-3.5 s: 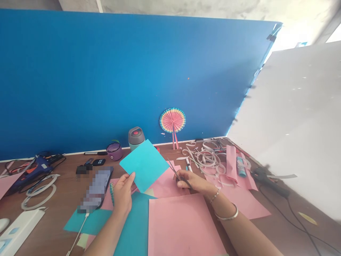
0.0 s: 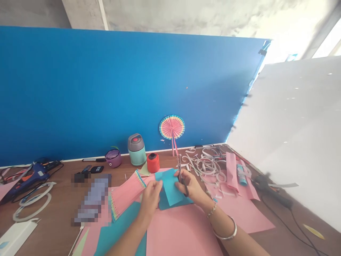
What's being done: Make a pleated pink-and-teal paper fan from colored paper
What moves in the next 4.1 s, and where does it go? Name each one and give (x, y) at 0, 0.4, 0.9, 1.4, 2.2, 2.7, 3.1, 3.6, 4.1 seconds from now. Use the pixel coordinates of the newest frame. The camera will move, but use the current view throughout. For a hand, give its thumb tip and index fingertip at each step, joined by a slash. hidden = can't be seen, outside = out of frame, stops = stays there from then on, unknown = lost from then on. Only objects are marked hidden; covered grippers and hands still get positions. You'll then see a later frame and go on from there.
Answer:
scissors: (181, 177) (176, 179) (173, 186) stops
teal paper rectangle: (171, 187) (156, 174) (150, 172) stops
left hand: (163, 182)/(161, 190) (157, 177)/(157, 179) (153, 174)/(147, 167) (151, 174)/(144, 166) (152, 174)/(146, 167) stops
right hand: (174, 185)/(176, 178) (171, 186)/(172, 182) (170, 193)/(169, 190) (168, 196)/(168, 194) stops

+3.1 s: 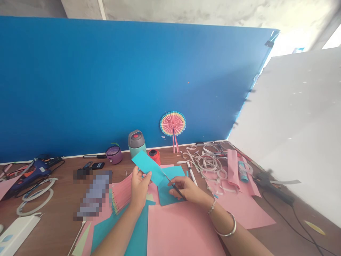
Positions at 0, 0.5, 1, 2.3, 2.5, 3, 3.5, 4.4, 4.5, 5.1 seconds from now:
teal paper rectangle: (150, 169) (150, 169) (150, 169) (151, 170) (151, 170) (152, 171) (153, 171) (156, 173) stops
left hand: (153, 171)/(146, 165) (153, 171)/(146, 164) (152, 171)/(147, 165) (151, 169)/(148, 166) (152, 170)/(148, 167) (154, 171)/(151, 168) (155, 171)/(151, 169) (159, 173)/(155, 169) (159, 173)/(154, 169) (157, 172)/(156, 177)

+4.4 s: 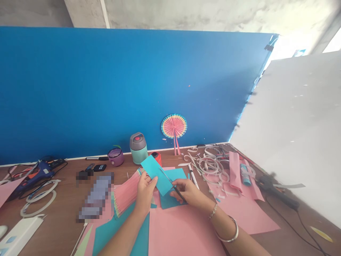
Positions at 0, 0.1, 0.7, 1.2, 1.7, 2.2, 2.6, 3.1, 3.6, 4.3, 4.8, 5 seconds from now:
teal paper rectangle: (157, 176) (157, 176) (158, 176) (160, 178) (161, 179) (161, 180) (163, 181) (163, 181) (164, 182) stops
left hand: (160, 175)/(156, 171) (160, 175)/(156, 171) (158, 175)/(157, 180) (160, 176)/(160, 177) (162, 176)/(161, 178) (162, 176)/(161, 177) (164, 178)/(162, 180) (165, 178)/(163, 179) (166, 179)/(164, 182) (167, 179)/(164, 184) (167, 181)/(168, 179) (167, 181)/(168, 178)
right hand: (169, 194)/(171, 192) (169, 193)/(171, 192) (171, 195)/(171, 193) (172, 194)/(172, 193) (174, 196)/(172, 193) (174, 195)/(172, 192) (177, 196)/(171, 191) (177, 195)/(171, 191) (176, 195)/(171, 190) (175, 195)/(171, 192) (172, 193)/(171, 190) (173, 193)/(171, 190)

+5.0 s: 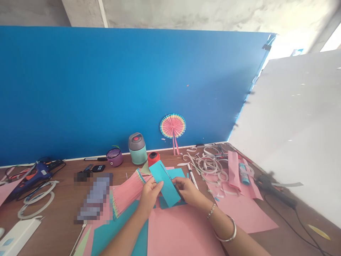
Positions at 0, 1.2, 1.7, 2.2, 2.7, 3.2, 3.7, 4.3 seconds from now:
scissors: (173, 183) (173, 183) (174, 182) (173, 182) (174, 182) (174, 182) (180, 178) (180, 177)
teal paper rectangle: (165, 183) (167, 185) (168, 188) (168, 188) (168, 188) (169, 188) (162, 202) (170, 221)
left hand: (166, 181)/(167, 178) (167, 182)/(169, 182) (170, 184)/(173, 185) (169, 184)/(171, 185) (170, 184)/(171, 185) (169, 184)/(171, 185) (164, 196)/(163, 194) (153, 186)/(156, 179)
right hand: (172, 193)/(170, 190) (171, 192)/(169, 188) (172, 192)/(168, 187) (174, 193)/(170, 189) (174, 192)/(171, 189) (173, 190)/(172, 188) (174, 182)/(175, 180) (178, 181)/(177, 178)

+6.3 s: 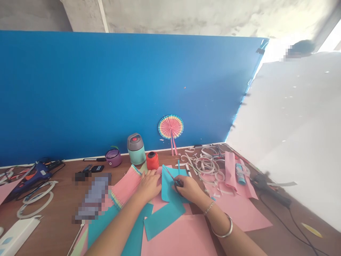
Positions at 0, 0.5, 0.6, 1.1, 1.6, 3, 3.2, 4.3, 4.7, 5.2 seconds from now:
scissors: (174, 180) (175, 180) (175, 180) (180, 171) (183, 171) (174, 182) (175, 182) (188, 173) (187, 173) (174, 180)
pink paper strip: hidden hidden (163, 164) (164, 163) (171, 173) (153, 180) (153, 180) (152, 193) (153, 180) (159, 171)
left hand: (161, 182)/(162, 179) (159, 178)/(162, 171) (156, 173)/(160, 168) (154, 182)/(157, 168) (159, 192)/(166, 179) (146, 177)/(148, 181) (146, 177)/(149, 182) (144, 186)/(148, 178) (146, 185)/(150, 180) (142, 200)/(149, 198)
right hand: (177, 186)/(174, 183) (176, 187)/(174, 183) (176, 186)/(174, 183) (177, 172)/(175, 172) (176, 176)/(178, 175) (175, 192)/(171, 186) (174, 192)/(171, 186) (185, 174)/(183, 170) (183, 175)/(181, 170) (175, 186)/(171, 180)

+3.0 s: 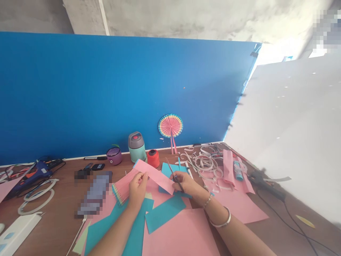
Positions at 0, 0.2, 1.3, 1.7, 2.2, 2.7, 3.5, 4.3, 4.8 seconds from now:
scissors: (175, 178) (175, 178) (188, 170) (187, 170) (174, 177) stops
pink paper strip: (155, 176) (154, 176) (153, 190) (154, 176) (160, 168) stops
left hand: (148, 173)/(149, 178) (148, 173)/(150, 178) (145, 183)/(149, 175) (147, 181)/(151, 177) (144, 196)/(150, 194) (152, 196)/(151, 196) (153, 197)/(150, 196) (156, 180)/(154, 173) (157, 179)/(152, 172)
right hand: (175, 188)/(172, 182) (175, 188)/(171, 182) (185, 170)/(183, 167) (183, 172)/(182, 168) (176, 182)/(171, 176) (175, 183)/(172, 177) (176, 183)/(171, 177) (176, 183)/(171, 178) (173, 184)/(170, 178)

